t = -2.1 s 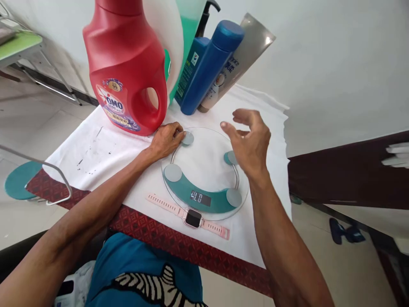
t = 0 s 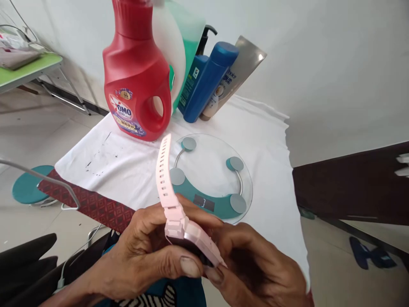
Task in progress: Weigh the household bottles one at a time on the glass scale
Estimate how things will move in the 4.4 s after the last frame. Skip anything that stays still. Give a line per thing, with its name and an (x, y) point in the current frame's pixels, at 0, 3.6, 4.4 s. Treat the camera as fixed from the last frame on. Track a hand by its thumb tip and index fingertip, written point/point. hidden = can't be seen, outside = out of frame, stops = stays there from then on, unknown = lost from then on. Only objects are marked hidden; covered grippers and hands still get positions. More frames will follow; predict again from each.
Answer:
pink smartwatch: (187, 240) (214, 255) (245, 252)
red OMO detergent bottle: (137, 77) hidden (306, 142)
left hand: (202, 265)/(218, 225) (194, 244)/(254, 250) (254, 253)/(277, 250)

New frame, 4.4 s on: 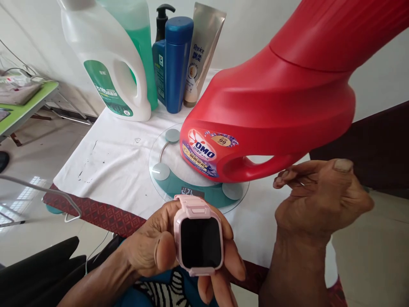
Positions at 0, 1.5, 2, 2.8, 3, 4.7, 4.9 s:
pink smartwatch: (199, 241) (147, 125) (147, 130) (148, 125) (147, 123) hidden hidden
red OMO detergent bottle: (275, 107) hidden (256, 116) (272, 47) hidden (273, 42) (273, 42)
left hand: (159, 243)/(229, 237) (129, 115)/(160, 122) (134, 119)/(157, 128) (139, 112)/(161, 124) (133, 110)/(162, 126) (214, 247)/(186, 247) unknown

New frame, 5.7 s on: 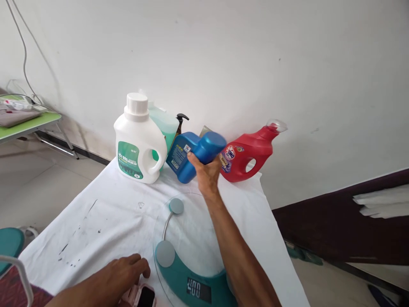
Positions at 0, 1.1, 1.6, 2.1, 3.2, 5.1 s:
pink smartwatch: (146, 298) (146, 298) (146, 298) (146, 298) (162, 284) hidden
blue shampoo bottle: (195, 155) (253, 237) (235, 224) (223, 215) (223, 215) (267, 186)
left hand: (127, 305)/(149, 282) (168, 297)/(156, 272) (161, 288)/(161, 237) (164, 276)/(157, 227) (157, 292)/(164, 270) unknown
right hand: (188, 149)/(195, 147) (245, 252)/(247, 238) unknown

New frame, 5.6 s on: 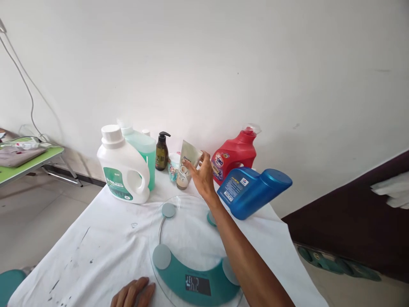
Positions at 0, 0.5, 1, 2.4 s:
beige conditioner tube: (187, 164) (220, 147) (212, 207) (202, 218)
right hand: (184, 159)/(196, 153) (206, 148)/(210, 151) (204, 209)/(204, 208) outside/(268, 299)

